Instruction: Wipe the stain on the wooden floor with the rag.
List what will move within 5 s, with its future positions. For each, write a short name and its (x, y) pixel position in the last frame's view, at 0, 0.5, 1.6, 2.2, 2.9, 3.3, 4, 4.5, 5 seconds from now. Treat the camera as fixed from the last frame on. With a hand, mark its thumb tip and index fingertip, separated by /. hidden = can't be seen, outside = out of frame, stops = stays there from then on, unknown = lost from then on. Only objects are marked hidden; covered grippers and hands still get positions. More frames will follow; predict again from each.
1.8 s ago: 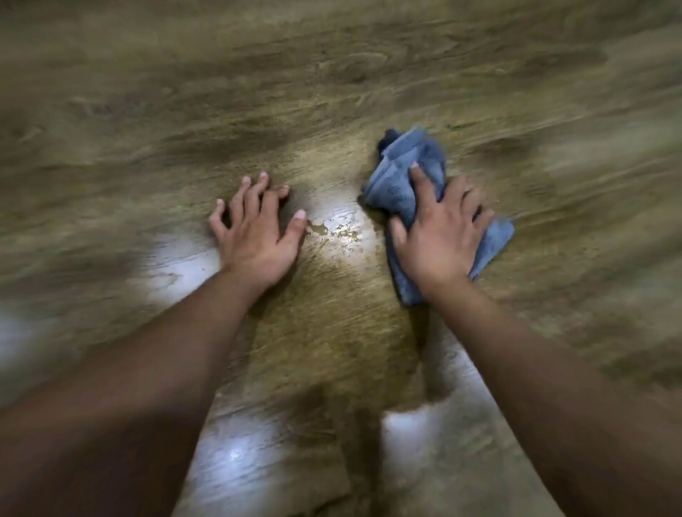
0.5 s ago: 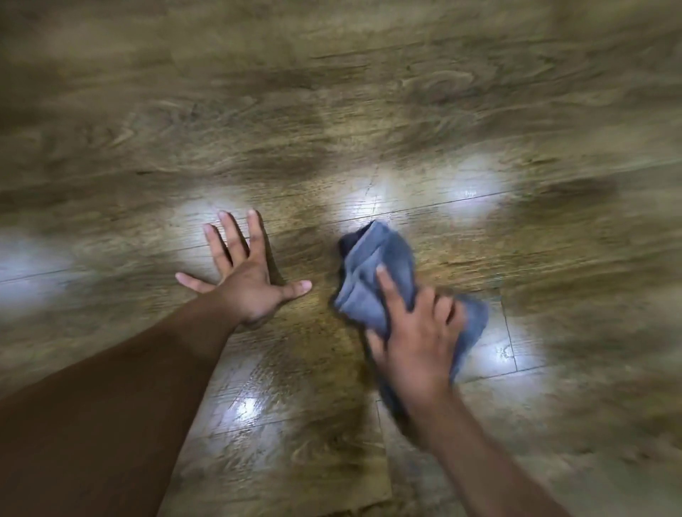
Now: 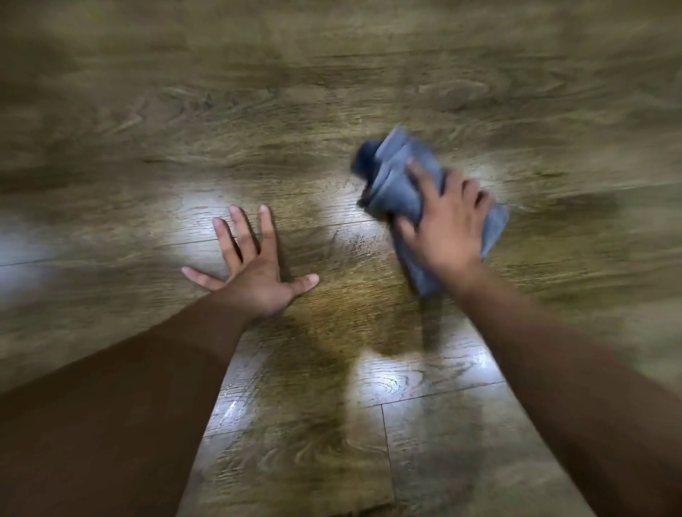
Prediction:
blue cloth rag: (424, 205) (396, 279) (407, 234) (308, 304) (301, 346) (310, 231) (293, 250) (228, 360) (240, 126)
left hand: (326, 284)/(269, 209) (324, 283)/(266, 210) (315, 259)/(264, 208) (187, 255)/(191, 253) (196, 275)/(193, 231) (195, 271)/(194, 230) (182, 262)/(194, 227) (126, 282)/(124, 254) (128, 284)/(125, 257)
right hand: (404, 205)/(422, 155) (368, 303)/(397, 243) (378, 248)/(406, 199) (290, 315)/(283, 258) (282, 379)/(269, 321) (289, 254)/(286, 196) (267, 276)/(273, 222) (213, 384)/(194, 328) (219, 148)/(220, 93)

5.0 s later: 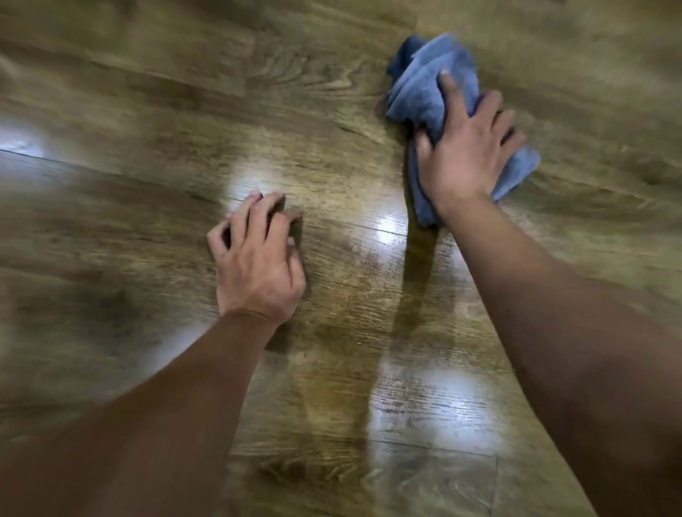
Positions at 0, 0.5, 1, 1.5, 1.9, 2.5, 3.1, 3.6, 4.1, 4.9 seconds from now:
blue cloth rag: (452, 125) (398, 265) (440, 150) (437, 465) (567, 350) (681, 197) (607, 373) outside outside outside
left hand: (288, 246)/(289, 217) (287, 242)/(286, 214) (285, 244)/(285, 209) (373, 282)/(381, 256) (526, 266)/(539, 236) (534, 253)/(529, 216) (549, 270)/(541, 238) outside outside outside
right hand: (419, 138)/(447, 86) (366, 281)/(387, 222) (406, 169)/(434, 118) (395, 470)/(435, 417) (534, 343)/(584, 307) (656, 189)/outside (570, 368)/(629, 338) outside outside outside

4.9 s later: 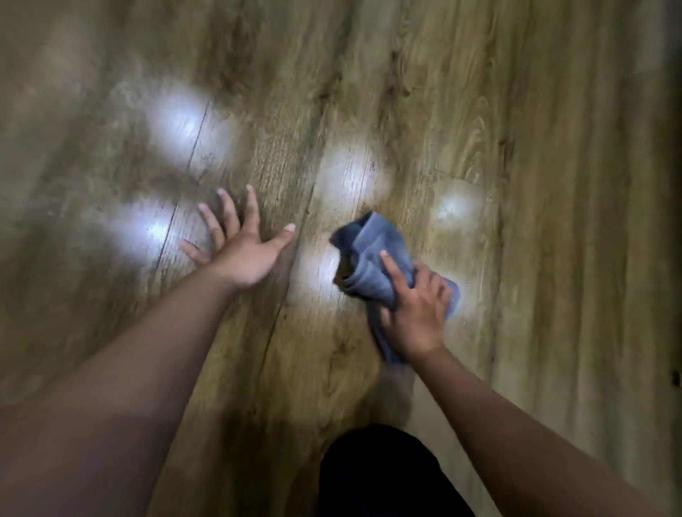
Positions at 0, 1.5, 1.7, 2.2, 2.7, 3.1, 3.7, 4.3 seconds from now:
blue cloth rag: (391, 280) (523, 149) (526, 138) (457, 205) (444, 175) (433, 170) (526, 200) (523, 203)
left hand: (298, 231)/(255, 189) (395, 158)/(386, 144) (393, 156)/(385, 143) (388, 154)/(389, 143) (388, 153)/(388, 138) (413, 167)/(396, 114) (418, 162)/(390, 130) (493, 212)/(483, 161)
right hand: (377, 299)/(387, 254) (505, 142)/(527, 119) (508, 133)/(530, 109) (431, 214)/(453, 175) (418, 176)/(444, 138) (403, 187)/(423, 145) (501, 204)/(525, 176) (502, 205)/(525, 174)

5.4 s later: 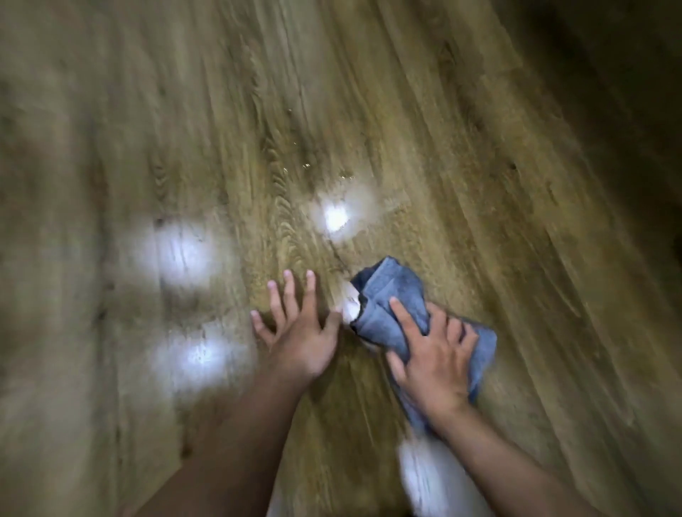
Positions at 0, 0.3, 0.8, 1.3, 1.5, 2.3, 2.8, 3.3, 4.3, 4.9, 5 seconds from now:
blue cloth rag: (415, 335) (394, 263) (379, 131) (358, 213) (360, 233) (331, 171) (270, 345) (163, 313) (97, 343) outside outside
left hand: (336, 305)/(312, 271) (260, 260)/(251, 239) (281, 200)/(275, 186) (278, 195)/(274, 182) (277, 197)/(272, 188) (277, 197)/(275, 186) (51, 386)/(40, 378) (54, 387)/(33, 382) (29, 413)/(24, 391) outside outside
right hand: (387, 354)/(396, 301) (368, 265)/(376, 223) (356, 136)/(368, 102) (338, 236)/(342, 192) (337, 253)/(342, 210) (311, 190)/(318, 151) (247, 378)/(241, 319) (155, 332)/(119, 291) (93, 372)/(58, 331) outside outside

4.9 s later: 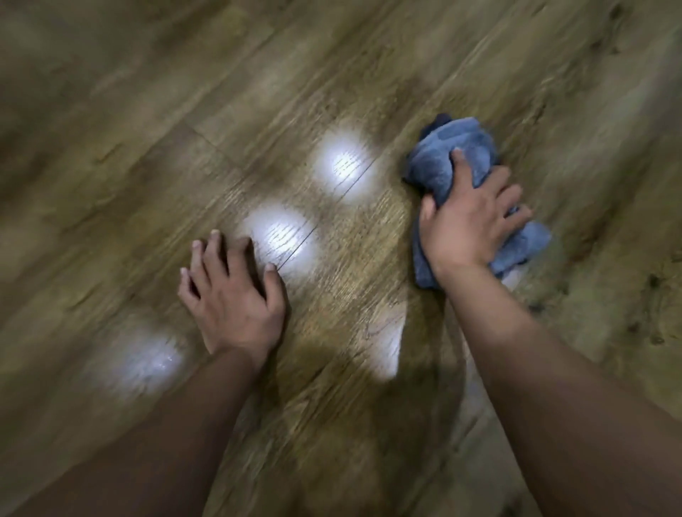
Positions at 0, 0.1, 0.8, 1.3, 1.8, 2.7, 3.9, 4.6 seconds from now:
blue cloth rag: (465, 198) (422, 196) (487, 204) (299, 249) (376, 212) (275, 208) (219, 158) (573, 355)
left hand: (264, 268)/(241, 244) (263, 267)/(240, 243) (254, 273)/(242, 243) (240, 274)/(221, 239) (128, 271)/(116, 252) (122, 282)/(115, 254) (122, 283)/(120, 265) (497, 316)/(507, 276)
right hand: (422, 200)/(453, 156) (385, 204)/(408, 153) (455, 205)/(481, 157) (265, 271)/(272, 215) (353, 212)/(364, 162) (261, 224)/(252, 168) (196, 175)/(191, 123) (559, 375)/(599, 331)

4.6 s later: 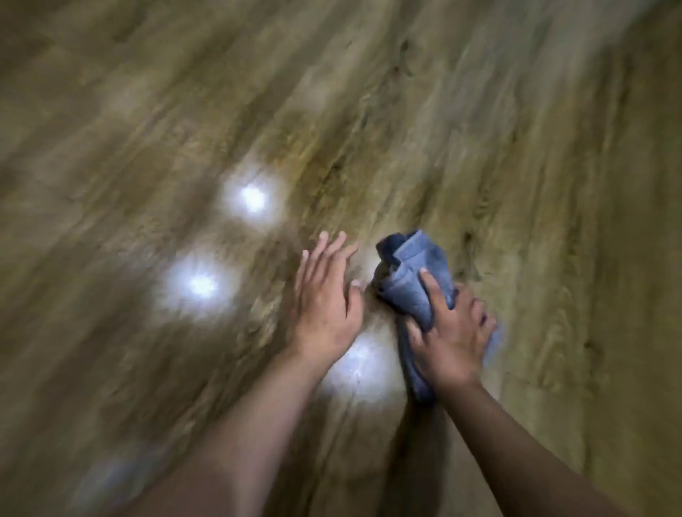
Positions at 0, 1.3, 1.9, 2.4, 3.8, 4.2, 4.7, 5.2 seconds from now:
blue cloth rag: (428, 307) (629, 236) (550, 312) outside (647, 254) (648, 253) (556, 238) (649, 194)
left hand: (356, 287)/(360, 253) (503, 244)/(491, 213) (504, 243)/(492, 213) (503, 244)/(493, 213) (522, 221)/(491, 179) (530, 191)/(471, 132) (524, 176)/(479, 133) (529, 171)/(487, 125)
right hand: (421, 326)/(442, 284) (608, 228)/(635, 213) (517, 321)/(545, 280) (665, 329)/outside (623, 243)/(657, 241) (624, 242)/(655, 240) (534, 254)/(542, 212) (615, 191)/(645, 177)

